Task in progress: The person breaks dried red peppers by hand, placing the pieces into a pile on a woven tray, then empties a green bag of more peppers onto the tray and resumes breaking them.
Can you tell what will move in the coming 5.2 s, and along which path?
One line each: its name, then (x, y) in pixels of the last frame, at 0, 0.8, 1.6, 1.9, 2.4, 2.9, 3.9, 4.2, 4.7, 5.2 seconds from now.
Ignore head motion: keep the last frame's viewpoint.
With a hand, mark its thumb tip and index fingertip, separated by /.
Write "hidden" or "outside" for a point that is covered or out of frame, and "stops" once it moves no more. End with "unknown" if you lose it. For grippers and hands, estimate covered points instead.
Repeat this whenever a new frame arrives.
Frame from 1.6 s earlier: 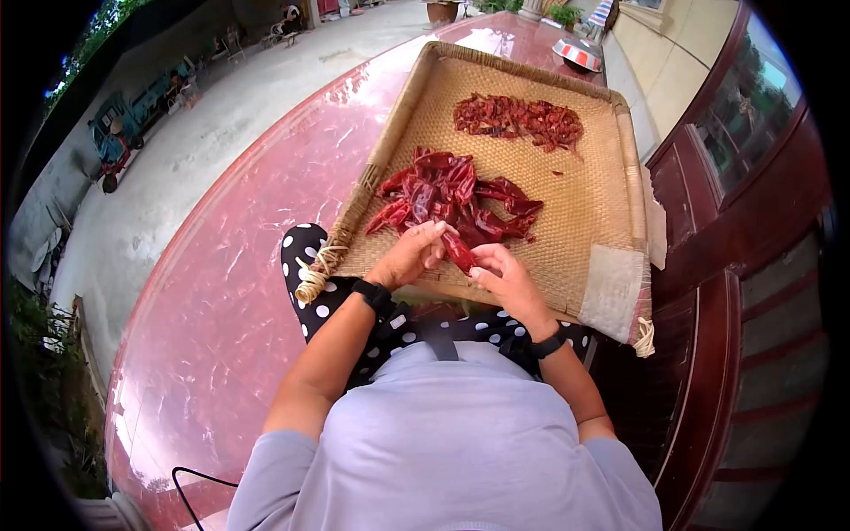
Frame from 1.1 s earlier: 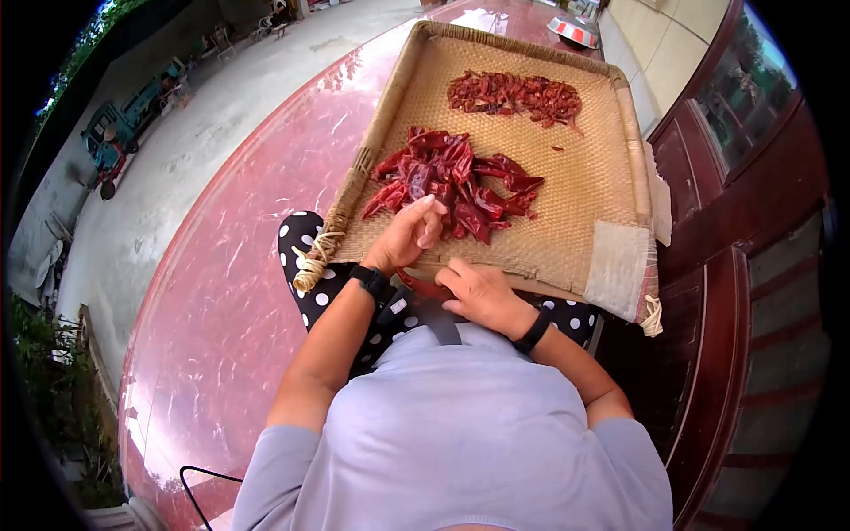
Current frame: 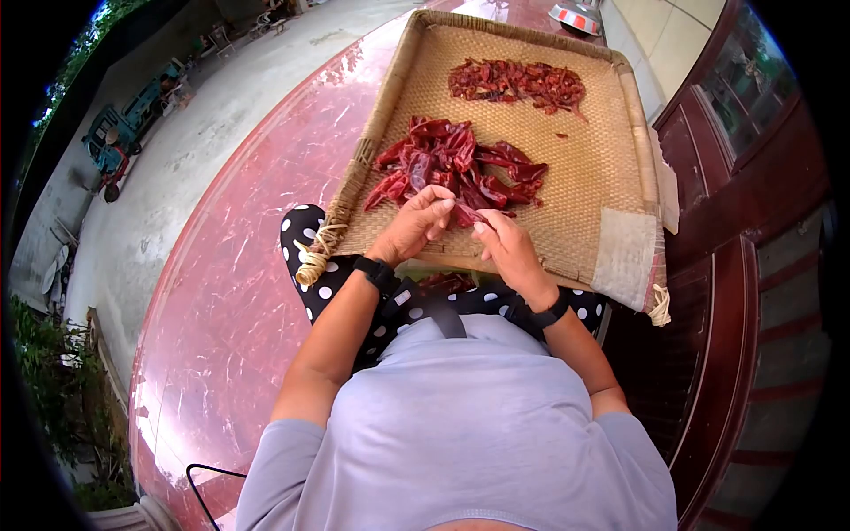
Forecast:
dried red pepper: hidden (500, 209) (489, 202) (471, 213) hidden hidden hidden hidden hidden hidden
dried red pepper: hidden hidden hidden hidden (516, 202) (518, 202) (453, 239) (444, 275) hidden hidden
left hand: (448, 201)/(452, 198) (443, 195)/(448, 203) (453, 202)/(460, 199) (446, 198)/(453, 210) (435, 189)/(446, 204) (441, 194)/(446, 204) (449, 200)/(453, 209) stops
right hand: (477, 227)/(476, 218) (498, 224)/(496, 208) (516, 214)/(512, 203) (498, 219)/(493, 209) (467, 266)/(467, 250) (532, 199)/(525, 181) (464, 248)/(465, 244) (457, 273)/(460, 263) (508, 216)/(509, 200) (528, 207)/(524, 189)

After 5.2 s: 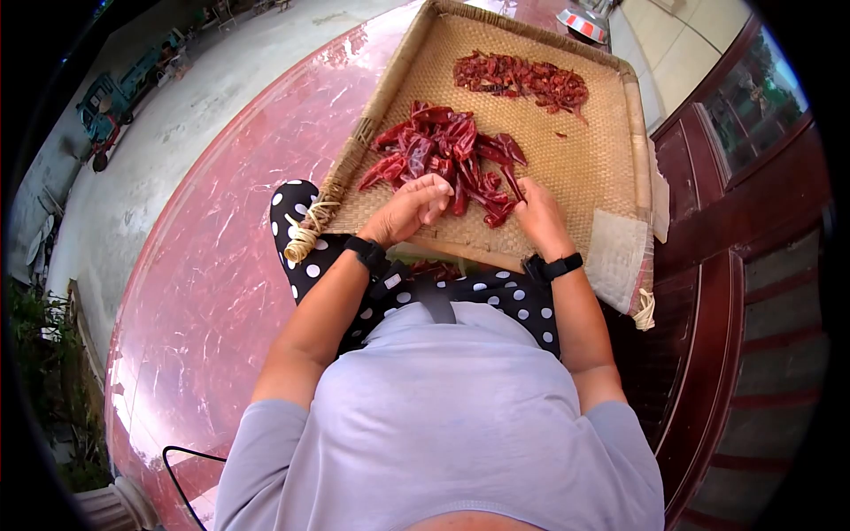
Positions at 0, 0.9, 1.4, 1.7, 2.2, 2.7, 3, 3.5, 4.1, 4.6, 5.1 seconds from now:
dried red pepper: (511, 183) (472, 228) hidden hidden hidden hidden hidden hidden hidden hidden hidden
dried red pepper: hidden hidden (478, 199) (481, 202) (465, 211) hidden hidden hidden hidden hidden hidden
dried red pepper: hidden hidden hidden hidden hidden (502, 213) (498, 217) (474, 210) (446, 268) hidden hidden
left hand: (445, 187)/(449, 193) (420, 168)/(447, 170) (434, 179)/(451, 182) (437, 181)/(452, 184) (448, 192)/(454, 192) (440, 184)/(449, 185) (442, 186)/(451, 187) (461, 200)/(464, 198) (443, 181)/(454, 191) (446, 186)/(453, 192) (450, 192)/(455, 191)
right hand: (524, 201)/(521, 183) (507, 227)/(498, 218) (475, 242)/(475, 233) (490, 213)/(494, 201) (477, 221)/(478, 211) (450, 266)/(450, 257) (507, 217)/(499, 209) (481, 219)/(483, 208) (452, 260)/(459, 259) (515, 196)/(510, 180) (514, 196)/(518, 188)

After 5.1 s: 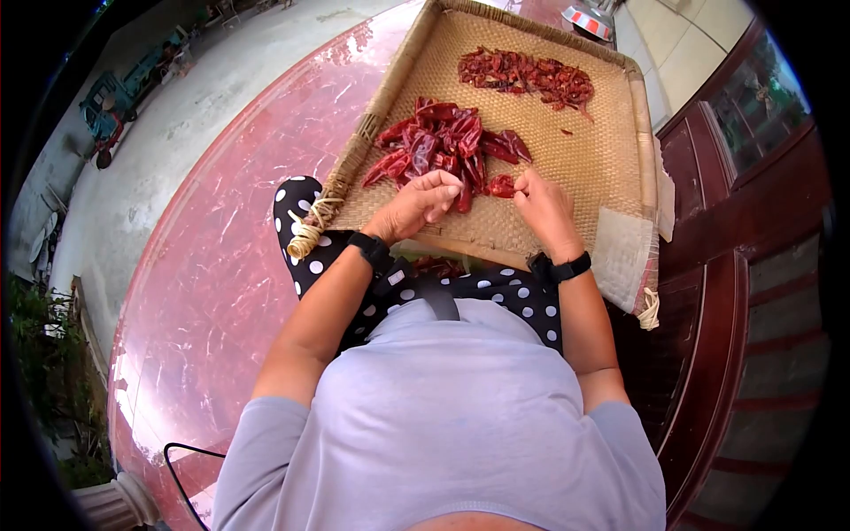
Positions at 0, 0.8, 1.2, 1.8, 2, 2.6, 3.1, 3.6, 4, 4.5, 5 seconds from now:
dried red pepper: (502, 187) (453, 256) hidden hidden hidden hidden hidden hidden hidden hidden hidden
dried red pepper: (498, 183) (498, 183) (498, 183) (506, 197) (502, 185) (468, 199) hidden hidden hidden hidden hidden
dried red pepper: hidden hidden hidden hidden hidden hidden (505, 150) (497, 149) (493, 180) (499, 172) (463, 220)
broad dark red dried pepper: hidden hidden hidden hidden hidden hidden (521, 145) (505, 141) (508, 153) (513, 171) (518, 190)
left hand: (454, 189)/(459, 187) (439, 169)/(459, 182) (444, 174)/(459, 183) (450, 182)/(458, 185) (454, 186)/(460, 186) (453, 186)/(458, 194) (438, 170)/(456, 184) (442, 170)/(454, 186) (443, 174)/(453, 184) (446, 178)/(459, 181) (433, 163)/(457, 174)
right hand: (519, 193)/(522, 185) (465, 248)/(470, 249) (473, 235)/(475, 225) (511, 200)/(512, 186) (498, 193)/(502, 175) (474, 196)/(477, 195) (454, 249)/(452, 232) (510, 161)/(511, 132) (510, 195)/(509, 183) (517, 184)/(520, 188) (480, 218)/(481, 208)

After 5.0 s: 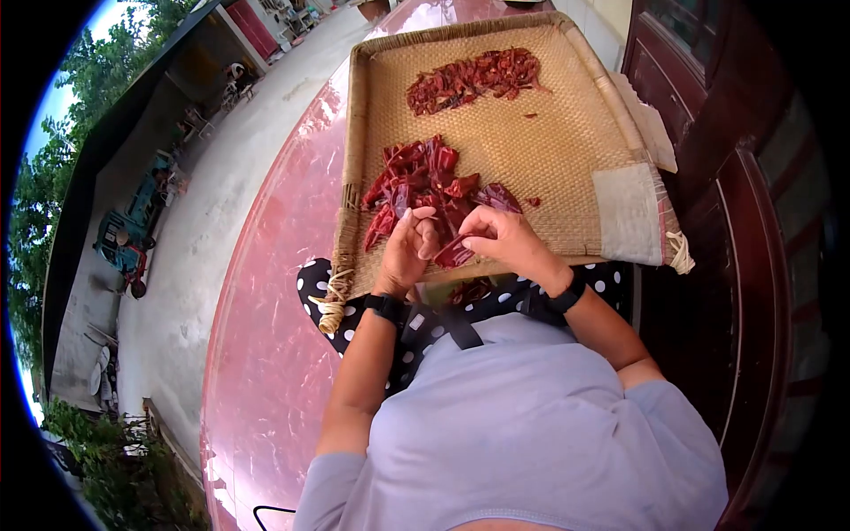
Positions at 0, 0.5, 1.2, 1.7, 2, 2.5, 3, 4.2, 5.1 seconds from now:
dried red pepper: (454, 250) (453, 297) (458, 291) (458, 291) hidden hidden hidden hidden hidden
dried red pepper: hidden hidden (485, 204) (490, 195) (470, 295) (460, 289) (455, 296) hidden hidden
broad dark red dried pepper: (501, 199) (501, 199) (501, 199) (501, 199) (501, 199) (501, 199) (501, 199) (458, 253) hidden
right hand: (467, 242)/(465, 233) (464, 299)/(455, 291) (501, 212)/(499, 198) (512, 201)/(511, 195) (500, 287)/(494, 285) (489, 283)/(486, 280) (478, 259)/(480, 259) (478, 233)/(471, 232) (485, 222)/(482, 213)

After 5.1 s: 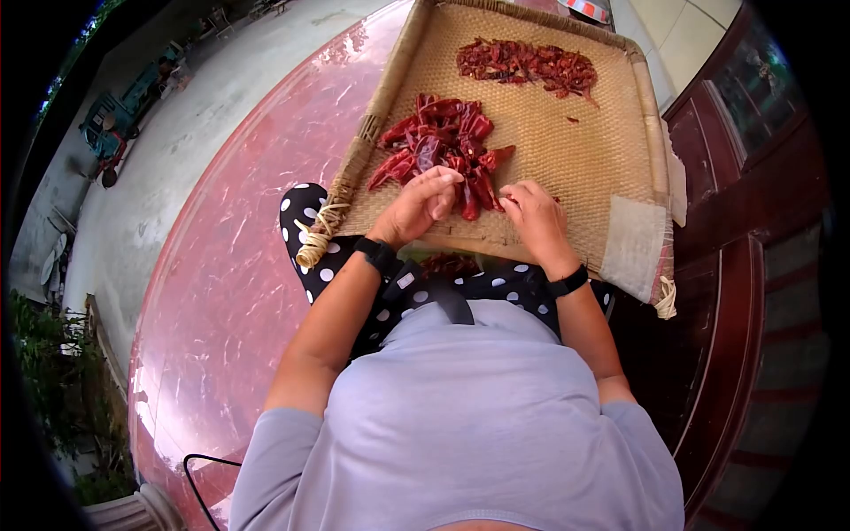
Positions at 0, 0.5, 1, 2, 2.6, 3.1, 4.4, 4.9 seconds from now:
dried red pepper: (506, 200) (449, 262) hidden hidden hidden hidden hidden hidden
dried red pepper: (486, 191) (486, 191) (494, 185) (461, 267) hidden hidden hidden hidden
dried red pepper: (469, 202) (469, 202) (469, 202) (469, 202) (469, 202) hidden (502, 186) (487, 194)
left hand: (447, 175)/(460, 179) (446, 175)/(460, 178) (449, 177)/(459, 176) (436, 167)/(463, 171) (441, 168)/(465, 173) (459, 184)/(465, 184) (466, 189)/(472, 188) (459, 183)/(467, 186)
right hand: (507, 202)/(507, 192) (464, 259)/(464, 250) (508, 203)/(513, 180) (477, 266)/(476, 258) (499, 205)/(501, 189) (496, 213)/(494, 206) (499, 194)/(497, 184) (509, 187)/(505, 189)

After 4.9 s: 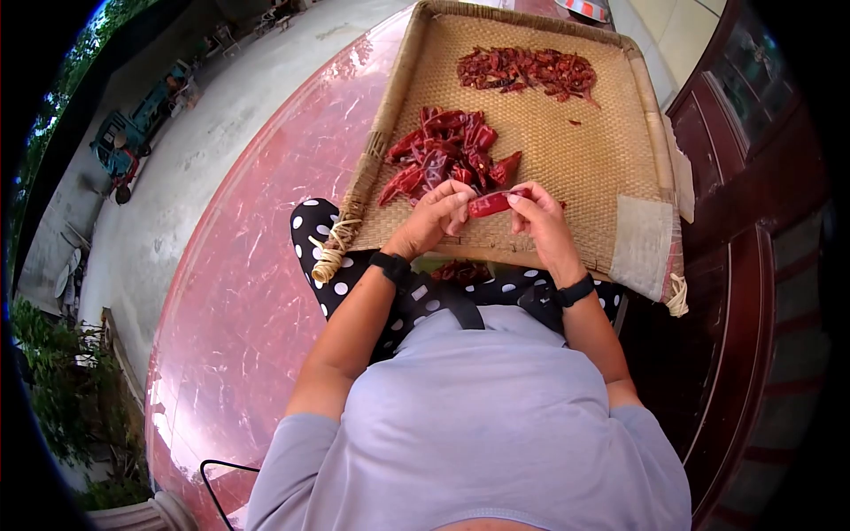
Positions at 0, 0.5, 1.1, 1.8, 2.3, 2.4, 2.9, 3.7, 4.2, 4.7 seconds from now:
dried red pepper: (505, 169) (505, 169) (506, 178) (492, 196) (473, 261) (467, 267) hidden hidden hidden hidden
dried red pepper: hidden hidden hidden hidden (496, 178) (496, 178) (496, 175) (482, 185) (457, 270) hidden
left hand: (463, 194)/(472, 197) (450, 186)/(464, 191) (456, 191)/(464, 192) (468, 198)/(474, 180) (450, 186)/(467, 182) (450, 186)/(465, 181) (449, 188)/(463, 187) (441, 177)/(464, 183) (418, 169)/(441, 192) (411, 170)/(438, 194)
right hand: (512, 196)/(509, 197) (479, 249)/(475, 226) (527, 182)/(525, 173) (503, 206)/(505, 190) (483, 263)/(475, 248) (479, 267)/(470, 253) (493, 185)/(498, 160) (498, 200)/(500, 182) (481, 239)/(485, 220) (478, 219)/(478, 202)

